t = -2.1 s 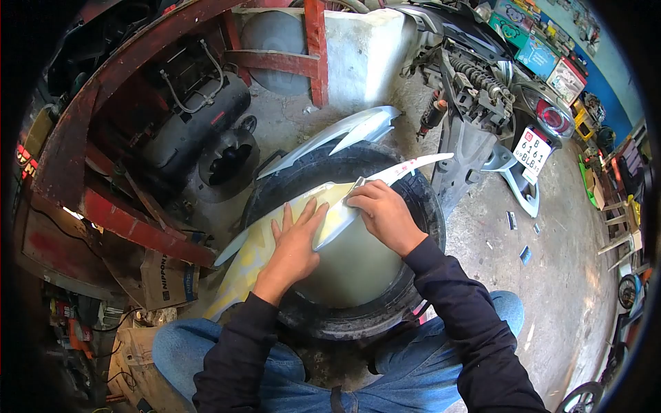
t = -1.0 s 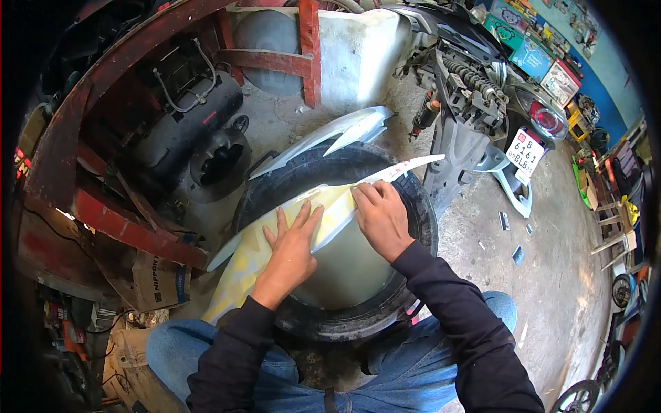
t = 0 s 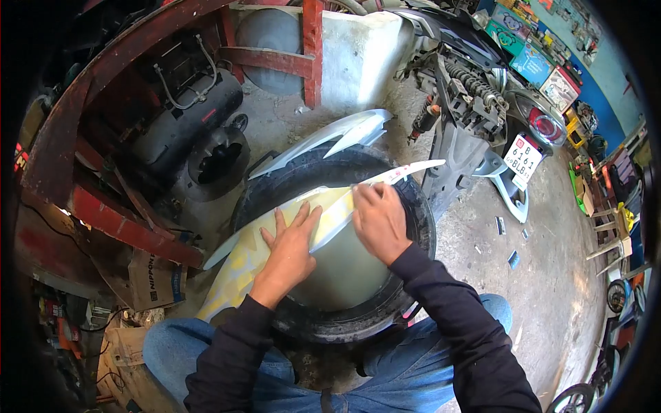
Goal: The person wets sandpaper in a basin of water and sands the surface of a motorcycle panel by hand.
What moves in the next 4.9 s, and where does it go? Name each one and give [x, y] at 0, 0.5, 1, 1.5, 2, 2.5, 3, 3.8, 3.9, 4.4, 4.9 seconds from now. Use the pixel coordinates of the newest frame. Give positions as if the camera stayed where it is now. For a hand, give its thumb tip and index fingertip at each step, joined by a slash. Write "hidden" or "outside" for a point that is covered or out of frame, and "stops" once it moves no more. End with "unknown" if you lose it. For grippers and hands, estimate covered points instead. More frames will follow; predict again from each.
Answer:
small dark piece of sandpaper: [357, 189] [353, 196] [352, 202] [351, 199] [355, 194] [361, 187] [362, 185] [351, 204] [362, 187] stops
right hand: [359, 208]/[356, 188] [350, 219]/[346, 197] [348, 226]/[343, 202] [351, 223]/[345, 200] [350, 222]/[346, 200] [355, 212]/[352, 189] [361, 206]/[356, 183] [350, 227]/[344, 204] [358, 212]/[353, 188] [359, 205]/[359, 181] [353, 212]/[349, 189]

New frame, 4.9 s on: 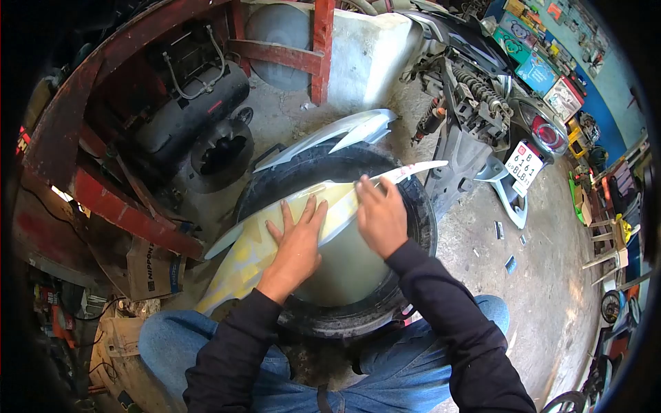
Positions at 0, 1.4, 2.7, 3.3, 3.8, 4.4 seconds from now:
small dark piece of sandpaper: [368, 183] [356, 203] [354, 198] [362, 198] [364, 195] [345, 218]
left hand: [306, 251]/[324, 202] [307, 251]/[322, 204] [317, 247]/[322, 205] [321, 249]/[324, 208] stops
right hand: [359, 208]/[355, 185] [351, 229]/[347, 204] [348, 230]/[340, 207] [356, 222]/[352, 199] [356, 221]/[352, 198] [345, 245]/[337, 221]

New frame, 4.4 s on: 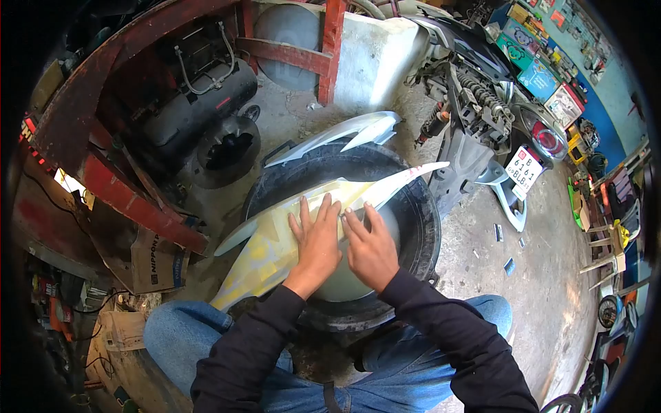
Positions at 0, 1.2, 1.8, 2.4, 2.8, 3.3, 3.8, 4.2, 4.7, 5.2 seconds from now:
yellow and white motorcycle panel: [303, 212] [301, 211] [300, 212] [306, 208] [313, 197] [312, 202] [317, 197] [314, 197] [316, 199] [319, 198]
small dark piece of sandpaper: [354, 214] [356, 209] [355, 213] [366, 194] [375, 176] [377, 186] [373, 180] [372, 177] [359, 201] [365, 196]
left hand: [333, 245]/[335, 201] [330, 239]/[334, 198] [329, 240]/[333, 199] [324, 237]/[329, 195] [331, 218]/[346, 181] [337, 224]/[344, 189] [327, 227]/[341, 191] [330, 229]/[337, 187] [330, 232]/[336, 192] [336, 233]/[343, 195]
right hand: [353, 239]/[346, 216] [358, 230]/[351, 209] [358, 239]/[347, 217] [364, 223]/[357, 195] [372, 205]/[365, 176] [375, 211]/[369, 185] [373, 203]/[366, 179] [371, 199]/[365, 176] [360, 226]/[350, 205] [365, 220]/[354, 200]

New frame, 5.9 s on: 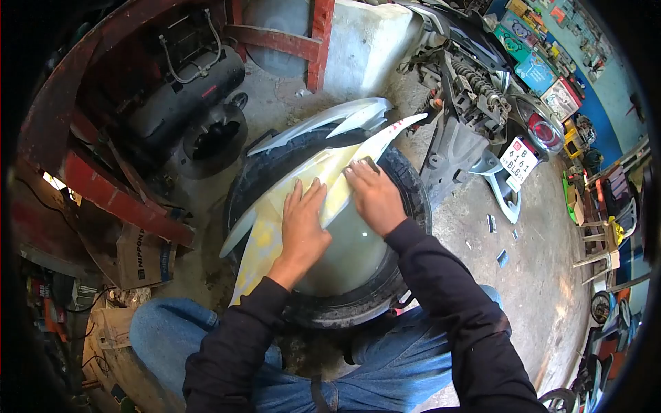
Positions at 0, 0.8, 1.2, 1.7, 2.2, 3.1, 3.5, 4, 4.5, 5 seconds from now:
small dark piece of sandpaper: [362, 165] [362, 181] [356, 226] [344, 241] [340, 206] [330, 202] [343, 181] [351, 176] [366, 168] [339, 190]
left hand: [317, 224]/[324, 185] [320, 239]/[324, 192] [317, 244]/[309, 186] [316, 247]/[307, 186] [308, 241]/[306, 184] stops
right hand: [358, 187]/[347, 169] [372, 199]/[362, 178] [357, 219]/[352, 213] [345, 231]/[343, 231] [348, 219]/[333, 199] [343, 218]/[333, 198] [350, 199]/[340, 180] [354, 194]/[346, 179] [371, 181]/[358, 163] [339, 220]/[330, 197]

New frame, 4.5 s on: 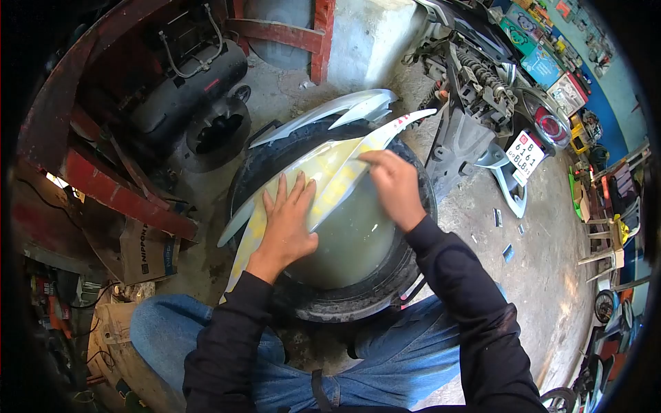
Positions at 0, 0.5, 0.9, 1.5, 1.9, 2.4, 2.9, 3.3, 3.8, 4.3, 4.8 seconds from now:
small dark piece of sandpaper: [369, 159] [342, 182] [353, 166] [343, 187] [358, 159] [357, 165] [344, 182] [353, 164] [360, 161] [356, 168] [350, 181]
right hand: [374, 172]/[361, 154] [342, 213]/[333, 189] [353, 188]/[344, 166] [343, 216]/[329, 196] [355, 181]/[350, 158] [354, 188]/[346, 166] [343, 208]/[335, 186] [348, 189]/[340, 167] [357, 184]/[348, 161] [352, 191]/[348, 169] [348, 203]/[341, 181]

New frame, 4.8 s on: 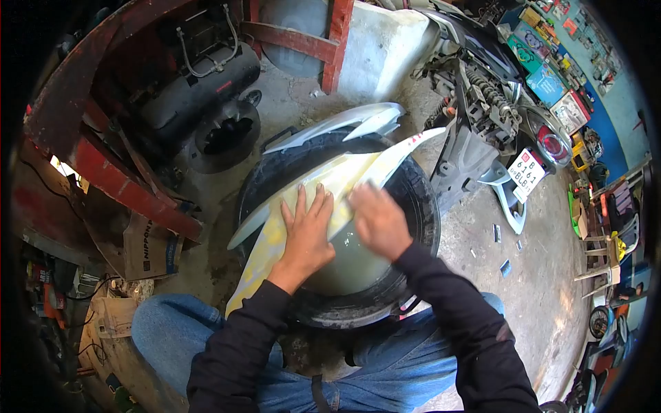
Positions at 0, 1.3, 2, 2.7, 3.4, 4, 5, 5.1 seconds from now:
small dark piece of sandpaper: [362, 192] [355, 200] [354, 202] [378, 179] [372, 190] [381, 182] [393, 181] [395, 181]
right hand: [358, 213]/[353, 191] [354, 226]/[343, 206] [356, 221]/[349, 201] [373, 200]/[369, 180] [365, 208]/[364, 185] [370, 201]/[373, 178] [407, 169]/[395, 163] [397, 175]/[390, 167]

